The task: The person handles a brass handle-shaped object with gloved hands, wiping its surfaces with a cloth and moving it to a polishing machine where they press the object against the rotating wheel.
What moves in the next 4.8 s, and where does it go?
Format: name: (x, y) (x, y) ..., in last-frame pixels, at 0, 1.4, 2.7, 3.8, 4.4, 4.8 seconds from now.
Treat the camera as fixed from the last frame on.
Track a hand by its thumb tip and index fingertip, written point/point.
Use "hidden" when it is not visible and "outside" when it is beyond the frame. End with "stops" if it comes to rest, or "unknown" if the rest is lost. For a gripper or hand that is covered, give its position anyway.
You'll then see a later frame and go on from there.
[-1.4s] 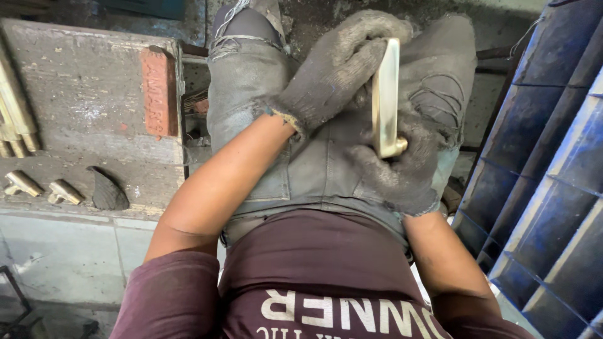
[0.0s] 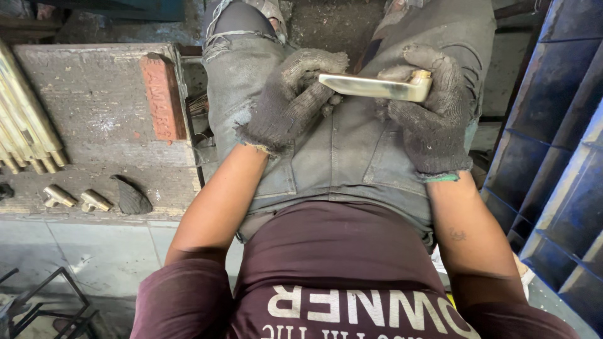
brass handle-shaped spout: (375, 88) (369, 88) (376, 84) outside outside outside
left hand: (333, 84)/(340, 62) (326, 76)/(334, 61) (336, 92)/(346, 55) outside outside outside
right hand: (385, 106)/(407, 61) (376, 108)/(409, 64) (402, 96)/(399, 78) (410, 16)/outside outside outside

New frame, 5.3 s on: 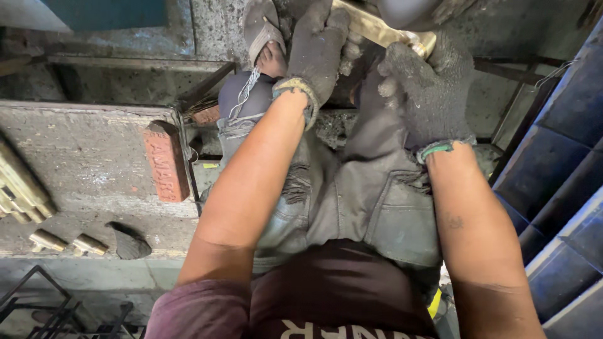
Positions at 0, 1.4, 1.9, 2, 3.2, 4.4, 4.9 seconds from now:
brass handle-shaped spout: (383, 29) (386, 164) (377, 158) (375, 157) (377, 151) (359, 166) (360, 166)
left hand: (344, 15)/(351, 17) (335, 167)/(349, 136) (332, 167)/(341, 129) (330, 168)/(340, 126) (332, 171)/(342, 128) (344, 141)/(356, 111) (344, 142)/(356, 110)
right hand: (398, 48)/(398, 49) (394, 192)/(414, 153) (387, 184)/(405, 149) (386, 181)/(404, 146) (388, 173)/(409, 131) (359, 214)/(349, 160) (360, 211)/(349, 158)

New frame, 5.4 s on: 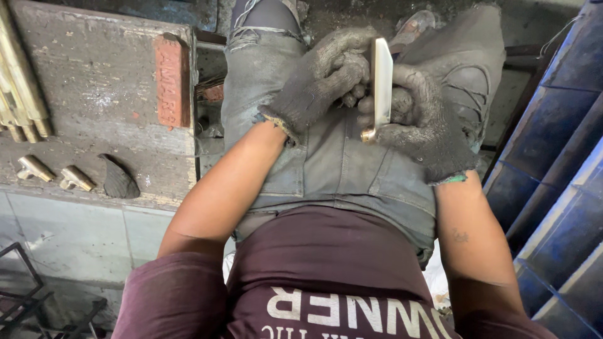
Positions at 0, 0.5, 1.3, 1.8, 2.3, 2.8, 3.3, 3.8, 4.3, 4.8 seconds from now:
brass handle-shaped spout: (383, 87) (389, 80) (391, 76) (392, 76) (378, 86) (374, 89) (371, 82) (389, 86) stops
left hand: (360, 69)/(371, 37) (357, 78)/(366, 41) (355, 78)/(363, 43) (354, 78)/(362, 44) (363, 95)/(371, 31) (370, 112)/(382, 64) (361, 91)/(367, 41) (358, 89)/(364, 57) (356, 89)/(360, 54) (355, 88)/(360, 51)
right hand: (375, 133)/(377, 74) (382, 131)/(387, 68) (384, 130)/(391, 62) (388, 128)/(389, 62) (370, 136)/(375, 74) (370, 115)/(389, 78) (373, 119)/(382, 76) (476, 80)/(400, 81) (493, 75)/(403, 81) (489, 73)/(402, 79)

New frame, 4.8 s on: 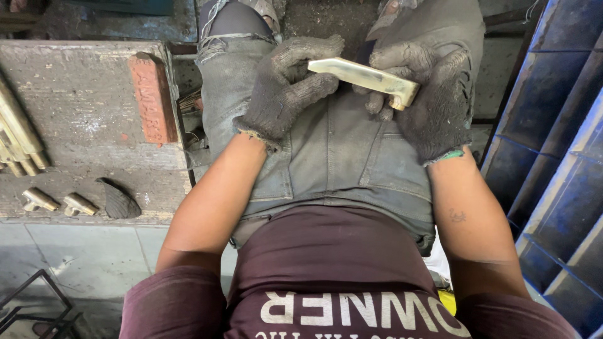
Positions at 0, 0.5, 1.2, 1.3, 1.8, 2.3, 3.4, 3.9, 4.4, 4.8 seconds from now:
brass handle-shaped spout: (365, 76) (363, 72) (351, 65) (352, 65) (364, 73) (367, 78) (366, 64) (363, 61) (363, 63) (362, 70)
left hand: (335, 86)/(335, 48) (332, 76)/(333, 37) (313, 55)/(323, 36) (315, 56)/(322, 33) (327, 89)/(326, 38) (333, 93)/(331, 39) (327, 70)/(331, 30) (324, 61)/(329, 37) (324, 66)/(329, 35) (328, 83)/(327, 36)
right hand: (464, 54)/(382, 70) (389, 81)/(385, 59) (480, 73)/(379, 55) (476, 72)/(383, 56) (391, 82)/(394, 55) (386, 82)/(394, 63) (483, 63)/(400, 46) (479, 67)/(397, 48) (477, 66)/(397, 47) (472, 70)/(398, 53)

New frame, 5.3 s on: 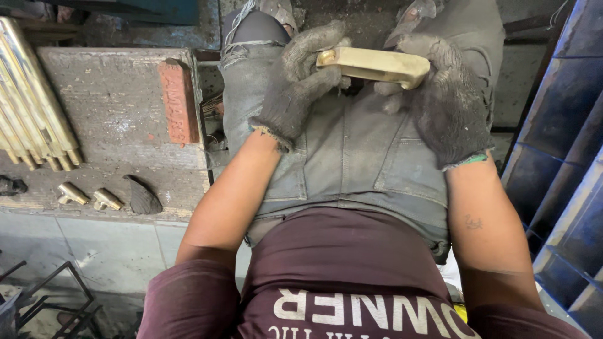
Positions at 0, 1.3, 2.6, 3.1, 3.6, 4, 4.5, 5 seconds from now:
brass handle-shaped spout: (374, 64) (371, 60) (369, 58) (363, 55) (362, 57) (365, 63) (380, 65) (378, 63)
left hand: (337, 74)/(334, 31) (331, 63)/(334, 35) (331, 62)/(333, 31) (326, 68)/(325, 38) (322, 66)/(323, 39) (332, 67)/(332, 36) (327, 64)/(342, 37) (317, 54)/(336, 37)
right hand: (431, 58)/(403, 45) (485, 55)/(403, 42) (414, 70)/(412, 42) (412, 72)/(428, 42) (413, 69)/(429, 46) (422, 68)/(406, 53) (437, 58)/(417, 52) (429, 62)/(417, 48)

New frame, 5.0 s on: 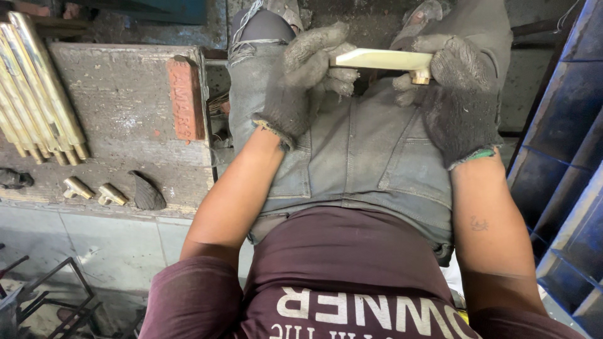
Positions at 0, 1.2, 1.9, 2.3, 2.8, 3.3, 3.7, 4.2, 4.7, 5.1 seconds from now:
left hand: (320, 51)/(339, 35) (321, 50)/(333, 26) (323, 50)/(335, 27) (322, 51)/(335, 27) (324, 49)/(337, 25) (322, 48)/(335, 25) (321, 49)/(336, 24) (321, 50)/(336, 24) (320, 48)/(335, 25) (328, 50)/(344, 26)
right hand: (433, 59)/(421, 46) (435, 81)/(419, 63) (431, 77)/(417, 64) (438, 56)/(418, 50) (428, 65)/(414, 59) (431, 58)/(415, 47) (431, 59)/(413, 50) (431, 64)/(417, 46) (427, 66)/(417, 50) (435, 67)/(427, 53)

